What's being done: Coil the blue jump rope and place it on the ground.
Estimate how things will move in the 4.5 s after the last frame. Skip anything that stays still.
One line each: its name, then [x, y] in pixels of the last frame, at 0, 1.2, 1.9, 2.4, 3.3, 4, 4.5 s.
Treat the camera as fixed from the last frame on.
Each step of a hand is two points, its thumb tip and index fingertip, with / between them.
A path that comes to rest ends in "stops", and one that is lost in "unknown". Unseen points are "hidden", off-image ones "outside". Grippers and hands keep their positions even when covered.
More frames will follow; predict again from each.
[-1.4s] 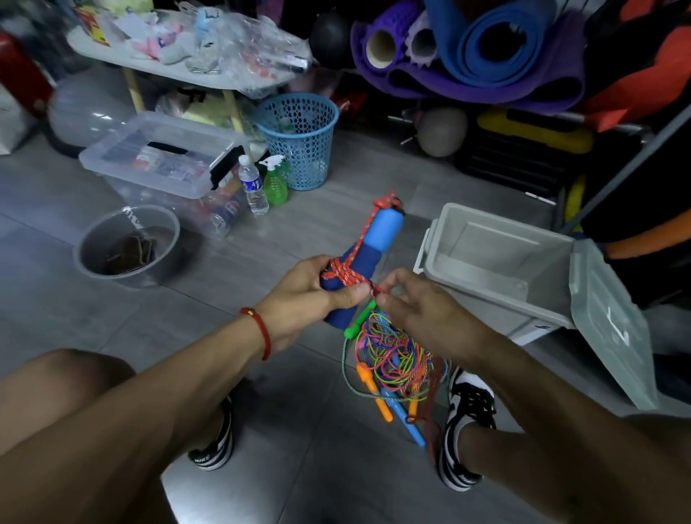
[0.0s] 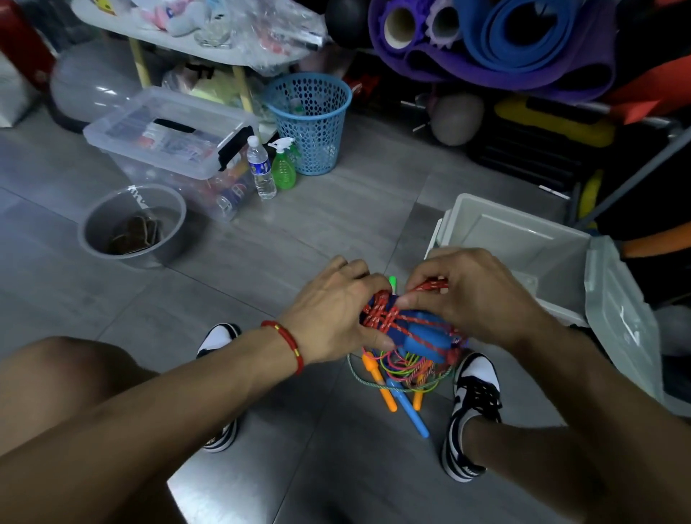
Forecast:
blue-handled jump rope with red cord: [397, 321] [371, 282] [415, 338] [395, 293] [412, 247] [377, 258] [400, 247]
left hand: [398, 351]/[389, 296] [376, 311]/[362, 265] [429, 370]/[426, 308] [391, 323]/[402, 274] [381, 280]/[376, 251] [390, 292]/[368, 273] [399, 294]/[388, 247]
right hand: [395, 299]/[406, 293] [408, 317]/[401, 340] [417, 317]/[431, 311] [442, 293]/[438, 297] [395, 247]/[401, 298] [387, 265]/[387, 286] [384, 237]/[403, 277]

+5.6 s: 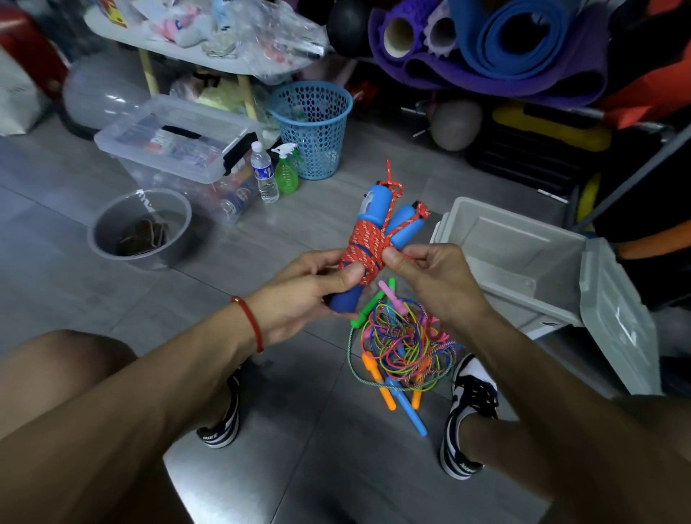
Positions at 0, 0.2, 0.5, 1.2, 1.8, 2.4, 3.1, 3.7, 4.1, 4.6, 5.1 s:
blue-handled jump rope with red cord: [369, 244] [369, 256] [380, 245] [369, 268] [368, 267] [359, 274] [358, 264] [360, 263] [359, 263] [353, 268] [349, 278]
left hand: [372, 278]/[375, 270] [372, 287]/[370, 263] [388, 295]/[366, 242] [368, 288]/[355, 254] [371, 266]/[372, 245] [370, 248]/[371, 236] [363, 261]/[362, 237] [368, 264]/[361, 234] [366, 269]/[361, 236] [363, 273]/[361, 239] [361, 272]/[360, 244]
right hand: [386, 253]/[379, 258] [375, 266]/[377, 287] [364, 255]/[368, 275] [378, 281]/[380, 291] [393, 253]/[376, 247] [397, 254]/[388, 250] [393, 254]/[384, 241] [382, 256]/[380, 250] [377, 261]/[384, 255] [372, 268]/[376, 265] [368, 273]/[379, 271]

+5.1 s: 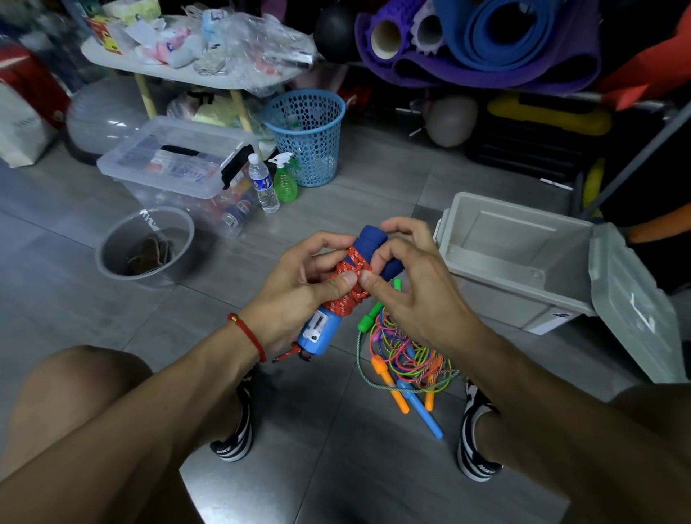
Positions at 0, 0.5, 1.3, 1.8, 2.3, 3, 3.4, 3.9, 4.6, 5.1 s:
blue-handled jump rope with red cord: [345, 283] [343, 293] [346, 290] [355, 296] [348, 285] [345, 290] [351, 284] [355, 278] [443, 263] [604, 343]
left hand: [356, 276]/[355, 248] [357, 271]/[351, 251] [359, 263]/[359, 245] [366, 266]/[366, 262] [364, 265]/[361, 258] [369, 308]/[364, 277] [362, 305]/[355, 258] [363, 297]/[364, 252] [441, 286]/[445, 231] [586, 306]/[630, 257]
right hand: [364, 276]/[375, 274] [365, 280]/[372, 279] [369, 271]/[374, 269] [366, 282]/[376, 270] [371, 269]/[372, 261] [365, 290]/[380, 292] [378, 288]/[393, 296] [392, 288]/[402, 294] [460, 288]/[455, 222] [622, 342]/[627, 344]

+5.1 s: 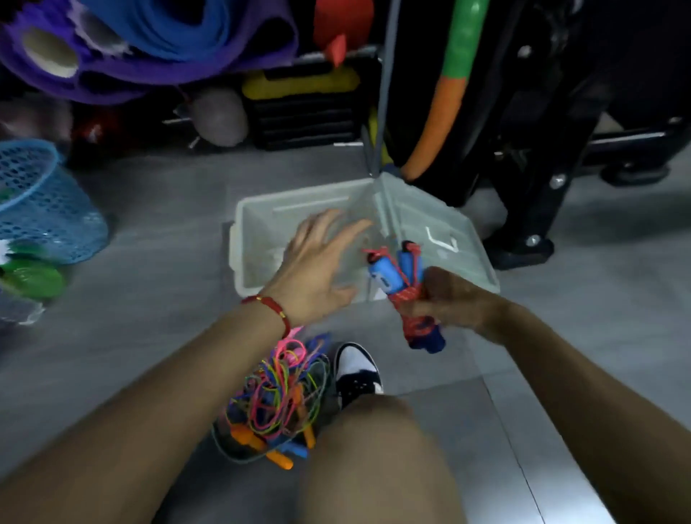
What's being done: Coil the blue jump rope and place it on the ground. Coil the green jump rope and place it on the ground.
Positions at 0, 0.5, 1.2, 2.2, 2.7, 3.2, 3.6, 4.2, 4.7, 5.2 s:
blue-handled jump rope with red cord: [407, 298] [475, 361] [459, 362] [459, 362] [459, 362] [459, 362] [459, 362] [459, 362] [459, 362] hidden
green jump rope: [221, 445] [221, 445] [221, 445] [221, 445] [196, 375] [191, 383] outside outside outside outside
left hand: [353, 294]/[365, 223] [325, 315]/[337, 287] [140, 401]/[170, 357] [71, 431]/[95, 388] [86, 408]/[103, 356] [70, 425]/[93, 367] [60, 468]/[72, 388] outside outside outside
right hand: [402, 309]/[408, 306] [464, 359]/[460, 367] [304, 293]/[308, 282] [221, 425]/[225, 422] [215, 392]/[215, 379] [218, 411]/[223, 409] [114, 418]/[83, 432] [204, 388]/[212, 401] outside/[49, 387] [91, 356]/[106, 364]

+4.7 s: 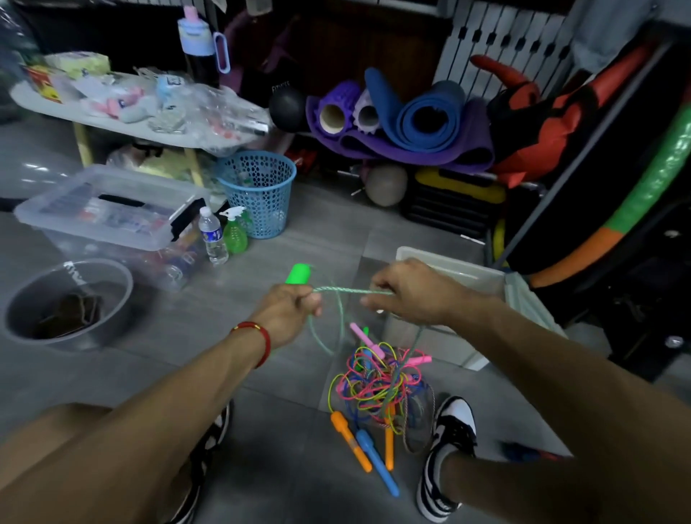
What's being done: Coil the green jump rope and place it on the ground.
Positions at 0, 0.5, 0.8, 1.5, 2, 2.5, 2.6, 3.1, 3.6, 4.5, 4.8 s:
green jump rope: [329, 290] [308, 297] [303, 358] [331, 383] [320, 331] [342, 378] [333, 366] [337, 335] [355, 288] [365, 276] [363, 277]
tangled bunch of multicolored jump ropes: [380, 384] [380, 384] [380, 384] [380, 384] [380, 384] [380, 384] [380, 384] [380, 384] [380, 384] [382, 417] [403, 381]
left hand: [318, 296]/[316, 315] [217, 314]/[213, 316] [270, 358]/[251, 346] [302, 409]/[301, 356] [299, 318]/[289, 341] [364, 353]/[353, 368] [353, 333]/[344, 351] [282, 352]/[270, 342] [346, 275]/[343, 299] [350, 259]/[356, 278] [309, 304]/[296, 270]
right hand: [359, 298]/[378, 299] [402, 294]/[407, 302] [348, 318]/[349, 321] [374, 367]/[385, 378] [409, 382]/[417, 390] [366, 352]/[381, 353] [375, 357]/[398, 358] [414, 303]/[414, 308] [399, 357]/[405, 362] [413, 364]/[419, 374] [420, 308]/[422, 322]

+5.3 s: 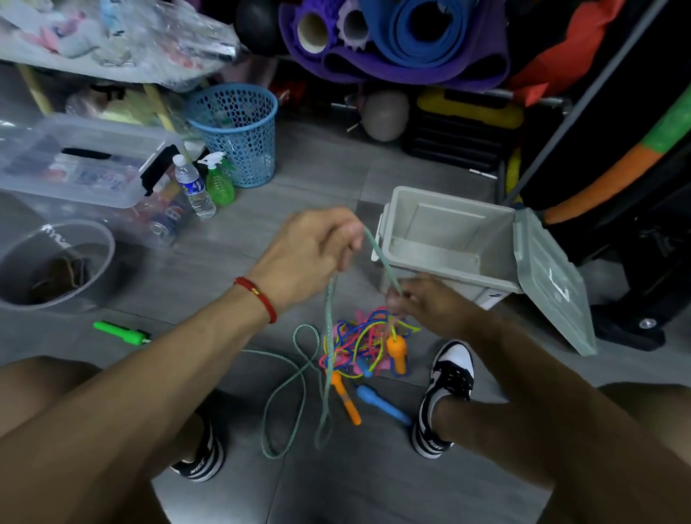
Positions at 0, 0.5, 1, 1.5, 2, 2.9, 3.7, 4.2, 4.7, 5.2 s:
green jump rope: [329, 313] [301, 359] [299, 362] [316, 360] [309, 369] [311, 374] [304, 375] [312, 373] [318, 364] [319, 363]
tangled bunch of multicolored jump ropes: [365, 346] [411, 327] [366, 338] [355, 313] [379, 319] [371, 316] [378, 315] [370, 325] [377, 325] [390, 331]
left hand: [357, 224]/[355, 246] [344, 288]/[336, 228] [368, 244]/[364, 265] [367, 232]/[368, 253] [373, 308]/[355, 296] [368, 298]/[361, 294] [364, 295]/[363, 258] [347, 287]/[353, 283] [344, 249]/[353, 259] [340, 251]/[346, 259]
right hand: [386, 300]/[397, 311] [389, 270]/[398, 273] [391, 300]/[400, 295] [356, 316]/[362, 280] [375, 307]/[370, 287] [377, 293]/[372, 281] [388, 294]/[383, 273] [371, 300]/[373, 282] [380, 304]/[387, 307] [384, 295]/[378, 288]

